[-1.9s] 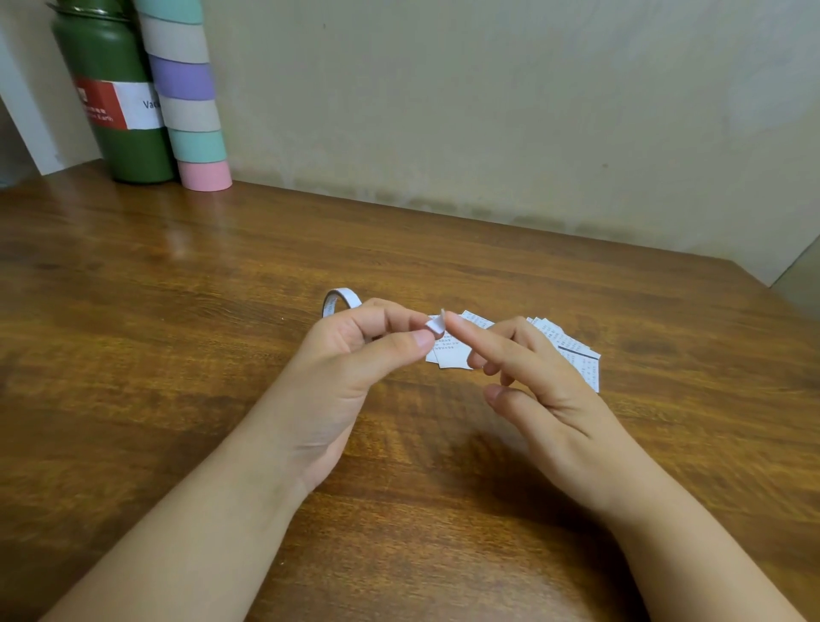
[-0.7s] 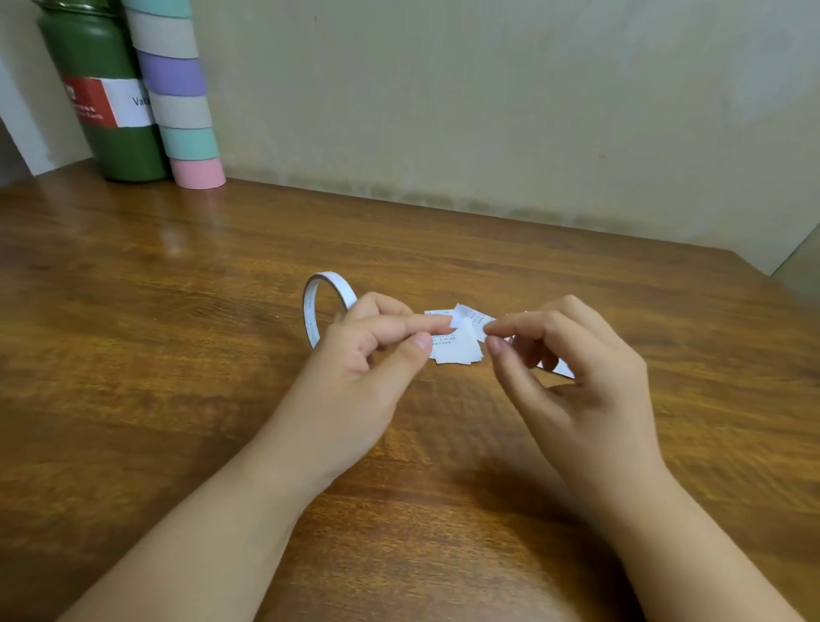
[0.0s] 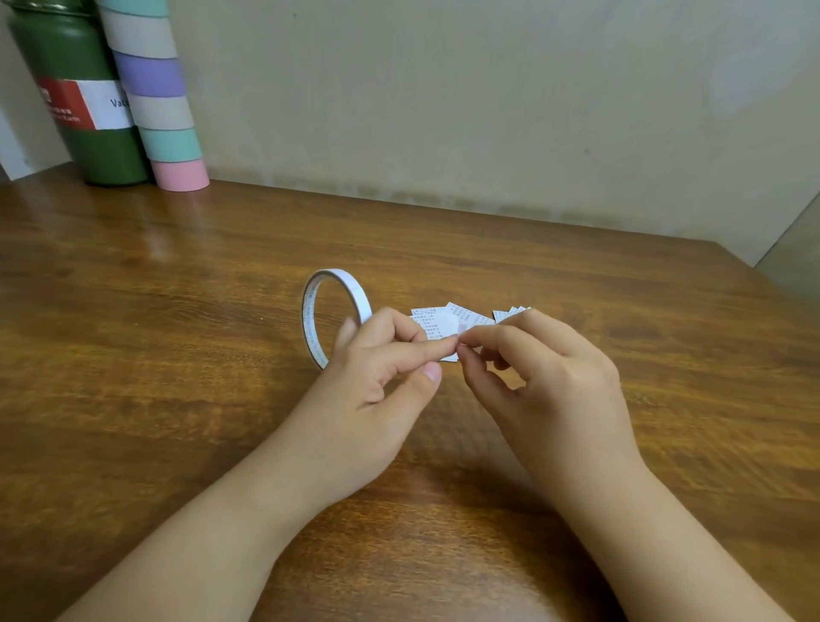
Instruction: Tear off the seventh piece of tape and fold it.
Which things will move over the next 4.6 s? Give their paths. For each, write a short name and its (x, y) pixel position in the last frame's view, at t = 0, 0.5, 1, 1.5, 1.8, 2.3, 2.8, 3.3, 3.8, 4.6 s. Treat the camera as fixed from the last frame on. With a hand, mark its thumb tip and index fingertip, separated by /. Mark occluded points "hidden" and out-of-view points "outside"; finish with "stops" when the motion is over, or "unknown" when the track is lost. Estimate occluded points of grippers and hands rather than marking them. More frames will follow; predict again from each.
white tape roll: (336, 317) (336, 313) (334, 313) (334, 313) (335, 313) (335, 309) (334, 303) (334, 298) (335, 307) (341, 316)
right hand: (473, 335)/(467, 341) (475, 339)/(469, 347) (477, 340)/(468, 341) (474, 344)/(468, 341) (476, 342)/(471, 344) (472, 341)/(470, 344) (466, 351)/(466, 351) (462, 351)/(461, 358) (465, 350)/(461, 358) (466, 346)/(466, 357)

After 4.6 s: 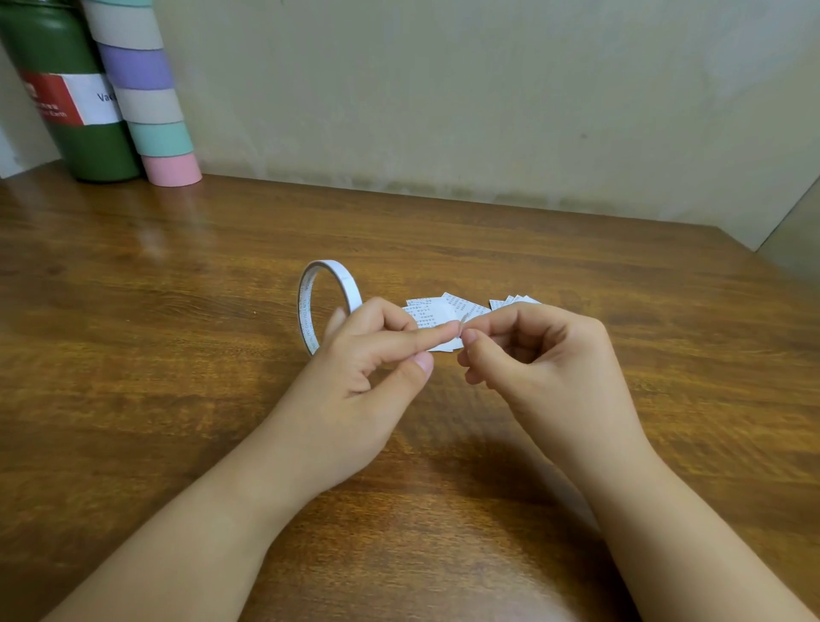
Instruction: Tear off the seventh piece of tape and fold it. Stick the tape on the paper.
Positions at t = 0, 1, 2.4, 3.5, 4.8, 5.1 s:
white tape roll: (329, 307) (313, 305) (256, 316) (254, 316) (280, 317) (273, 316)
small piece of double-sided tape: (460, 328) (440, 316) (385, 317) (382, 320) (396, 341) (419, 350)
printed paper slip: hidden (438, 337) (433, 330) (436, 375) (435, 395) (435, 395)
left hand: (434, 356)/(476, 320) (413, 333)/(452, 326) (369, 308)/(393, 323) (368, 311)/(391, 323) (381, 357)/(396, 348) (379, 364)/(408, 304)
right hand: (459, 335)/(458, 346) (492, 315)/(490, 332) (428, 340)/(425, 290) (446, 358)/(467, 366) (398, 340)/(398, 352) (412, 339)/(416, 355)

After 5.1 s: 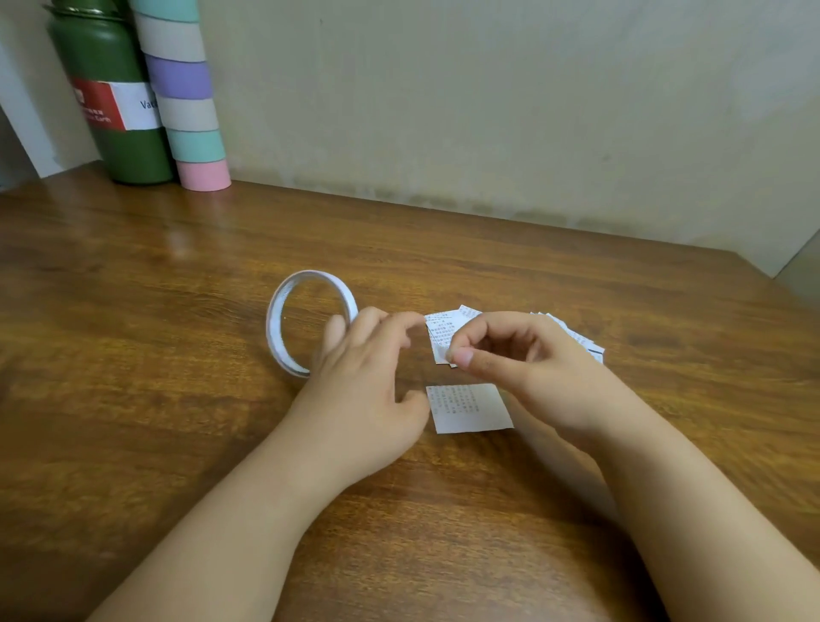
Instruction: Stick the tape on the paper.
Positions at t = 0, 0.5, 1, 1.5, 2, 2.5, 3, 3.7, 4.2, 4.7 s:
white tape roll: (311, 323) (346, 330) (355, 341) (359, 342) (361, 341) (364, 335) (363, 348) stops
small piece of double-sided tape: (451, 363) (466, 405) (456, 409) (464, 407) (459, 408) (464, 411) hidden hidden hidden hidden
left hand: (410, 374)/(441, 318) (422, 389)/(454, 396) (422, 400)/(460, 399) (424, 401)/(472, 392) (417, 399)/(465, 401) (429, 396)/(483, 388) (458, 406)/(480, 401) (460, 404)/(481, 397) (457, 404)/(478, 398) (453, 405)/(479, 398)
right hand: (444, 352)/(448, 368) (484, 392)/(473, 413) (484, 396)/(463, 420) (485, 391)/(469, 416) (479, 392)/(464, 419) (478, 389)/(469, 417) (502, 382)/(468, 399) (499, 395)/(458, 403) (505, 395)/(463, 407) (504, 401)/(462, 416)

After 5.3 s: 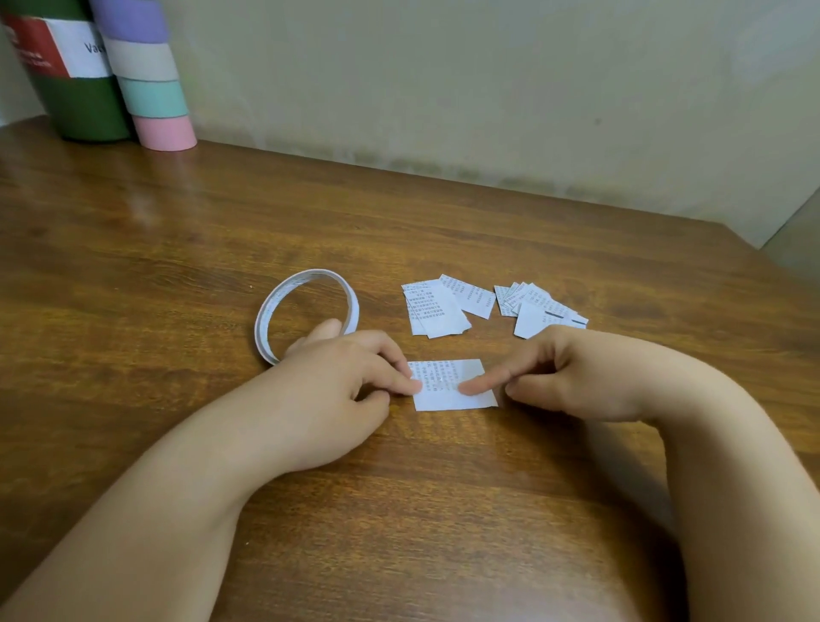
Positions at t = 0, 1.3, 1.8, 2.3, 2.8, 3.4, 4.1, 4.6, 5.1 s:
white tape roll: (306, 318) (315, 320) (315, 320) (319, 321) (321, 325) (316, 324) (315, 324) (318, 283) (303, 264)
printed paper slip: (452, 385) (450, 384) (451, 383) (452, 384) (421, 387) (413, 387) (411, 367) (411, 330) (427, 284)
printed paper slip: (438, 309) (445, 310) (450, 308) (481, 315) (462, 373) (454, 378) (459, 359) (462, 313) (491, 299)
left hand: (393, 378)/(434, 388) (426, 371)/(413, 405) (426, 373)/(419, 402) (430, 383)/(442, 387) (432, 391)/(447, 378) (425, 382)/(440, 376) (419, 372)/(429, 384) (410, 307)/(425, 325) (385, 281)/(402, 289)
right hand: (496, 380)/(458, 388) (454, 293)/(439, 268) (472, 293)/(479, 289) (501, 323)/(502, 320) (476, 350)/(494, 378) (473, 360)/(487, 385) (471, 336)/(489, 373) (476, 321)/(481, 318) (502, 294)/(488, 308)

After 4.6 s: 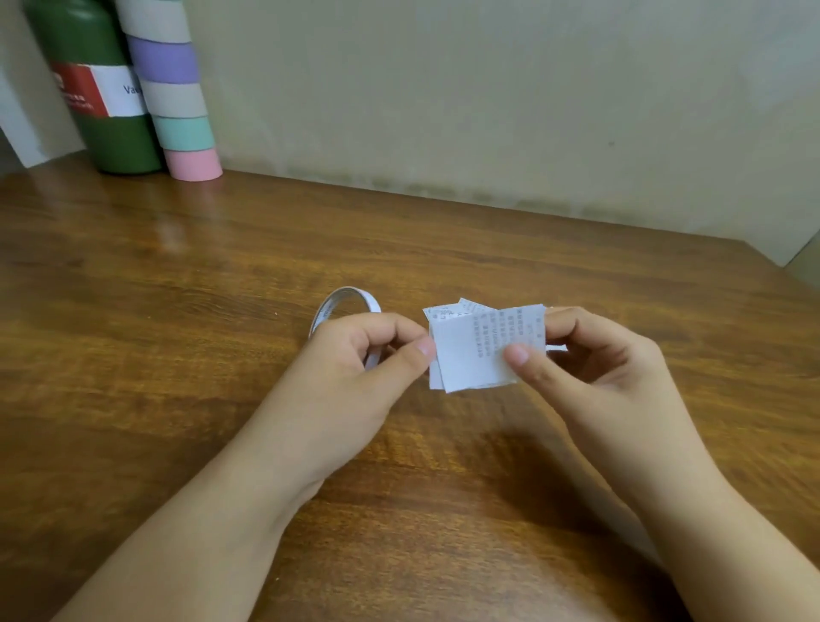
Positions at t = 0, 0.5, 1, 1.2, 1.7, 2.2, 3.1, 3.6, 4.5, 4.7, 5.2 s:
white tape roll: (346, 315) (331, 298) (368, 311) (367, 311) (367, 310) (367, 311) (355, 307) (348, 308) (358, 318) stops
printed paper slip: (437, 362) (452, 316) (439, 361) (440, 362) hidden hidden (470, 340) (454, 342) (446, 364) (444, 369) hidden
printed paper slip: (491, 348) (522, 342) (496, 357) (497, 357) (498, 356) (496, 357) (549, 365) (527, 341) (501, 369) stops
left hand: (436, 339)/(450, 356) (410, 312)/(428, 321) (449, 338)/(454, 357) (445, 339)/(455, 355) (463, 344)/(458, 350) (451, 346)/(456, 351) (443, 336)/(450, 344) (441, 330)/(449, 339) (451, 352)/(466, 364) (455, 342)/(465, 362) (457, 357)/(460, 368)
right hand: (502, 353)/(506, 349) (531, 330)/(516, 343) (496, 342)/(502, 377) (502, 341)/(498, 368) (499, 344)/(500, 369) (496, 341)/(501, 367) (533, 357)/(551, 376) (510, 341)/(528, 290) (490, 344)/(512, 371) (505, 346)/(522, 373) (503, 345)/(514, 372)

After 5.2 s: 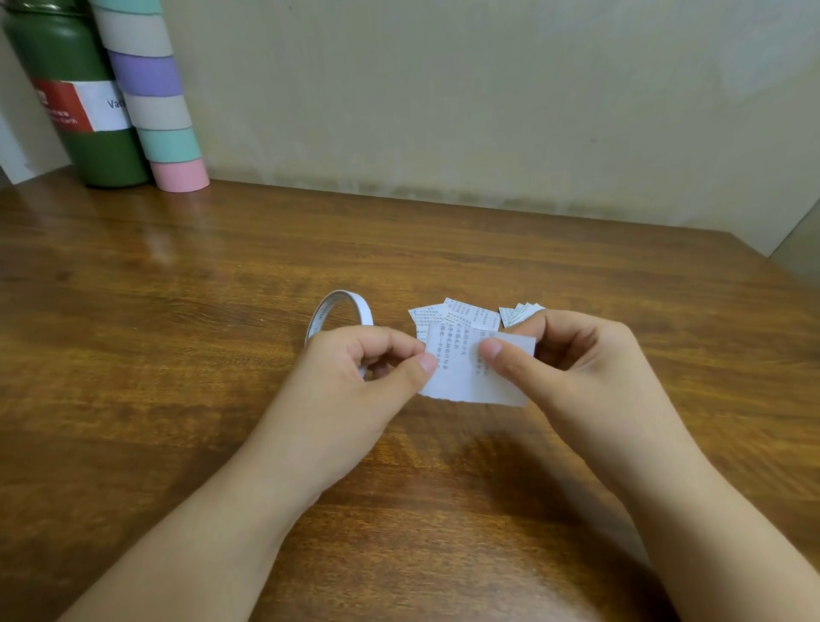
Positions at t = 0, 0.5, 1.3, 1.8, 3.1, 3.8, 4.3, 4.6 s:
white tape roll: (338, 321) (326, 316) (324, 318) (323, 318) (305, 337) (305, 341) (310, 334) (312, 330)
printed paper slip: (475, 363) (461, 349) (460, 347) (460, 348) (452, 390) (448, 399) (458, 367) (458, 363)
left hand: (435, 356)/(438, 367) (418, 337)/(428, 349) (415, 337)/(432, 352) (418, 346)/(428, 356) (425, 371)/(424, 373) (415, 370)/(413, 387) (417, 360)/(424, 374) (417, 352)/(425, 378)
right hand: (479, 342)/(491, 368) (485, 333)/(512, 365) (489, 341)/(511, 358) (488, 341)/(510, 358) (473, 374)/(504, 381) (464, 381)/(490, 416) (480, 352)/(506, 396) (480, 348)/(511, 393)

